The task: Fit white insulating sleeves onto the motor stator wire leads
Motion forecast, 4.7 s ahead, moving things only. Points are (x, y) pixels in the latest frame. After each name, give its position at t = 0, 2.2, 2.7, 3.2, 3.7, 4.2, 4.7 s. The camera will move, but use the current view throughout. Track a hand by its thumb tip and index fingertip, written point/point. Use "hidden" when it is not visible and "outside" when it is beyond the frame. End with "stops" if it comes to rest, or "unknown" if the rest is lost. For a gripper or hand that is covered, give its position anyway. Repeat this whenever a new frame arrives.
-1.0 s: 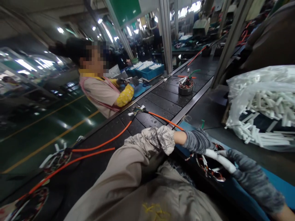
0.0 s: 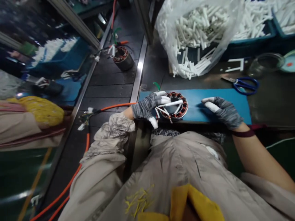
copper-wound motor stator with orange cable: (174, 106) (169, 99) (169, 100) (168, 98) (169, 98) stops
white insulating sleeve: hidden hidden hidden (199, 75) (192, 92) (189, 93) (185, 94)
left hand: (161, 127)/(170, 105) (181, 107)/(175, 98) (180, 111)/(175, 97) (172, 104)/(171, 103) (171, 104)/(171, 103) (174, 101)/(172, 102) (175, 101)/(171, 103)

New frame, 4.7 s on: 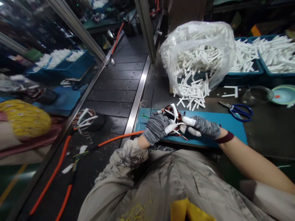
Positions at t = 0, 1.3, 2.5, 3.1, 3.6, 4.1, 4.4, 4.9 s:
copper-wound motor stator with orange cable: (171, 120) (168, 127) (162, 126) (171, 132) (147, 130) (102, 120) (56, 119) (56, 119)
white insulating sleeve: (185, 119) (188, 122) (183, 121) (191, 126) (168, 128) (113, 112) (80, 109) (80, 109)
white insulating sleeve: hidden (197, 138) (188, 140) (194, 172) (162, 148) (110, 125) (68, 122) (68, 122)
left hand: (175, 123)/(171, 123) (172, 130)/(176, 123) (171, 129)/(177, 124) (169, 129)/(175, 123) (164, 134)/(161, 121) (115, 127)/(109, 120) (132, 121)/(132, 113) (166, 115)/(168, 113)
right hand: (182, 119)/(182, 134) (199, 134)/(194, 130) (185, 134)/(185, 129) (174, 128)/(171, 134) unknown

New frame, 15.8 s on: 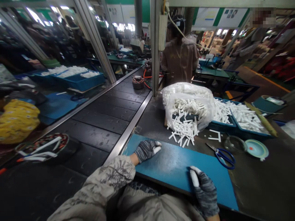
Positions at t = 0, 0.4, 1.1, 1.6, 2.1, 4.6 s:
copper-wound motor stator with orange cable: (138, 82) (138, 82) (138, 82) (138, 82) (138, 82) (126, 100)
left hand: (159, 147)/(161, 145) (159, 147)/(161, 145) (160, 147)/(161, 145) (159, 147)/(161, 145) (160, 147)/(161, 144) (129, 115)/(125, 109)

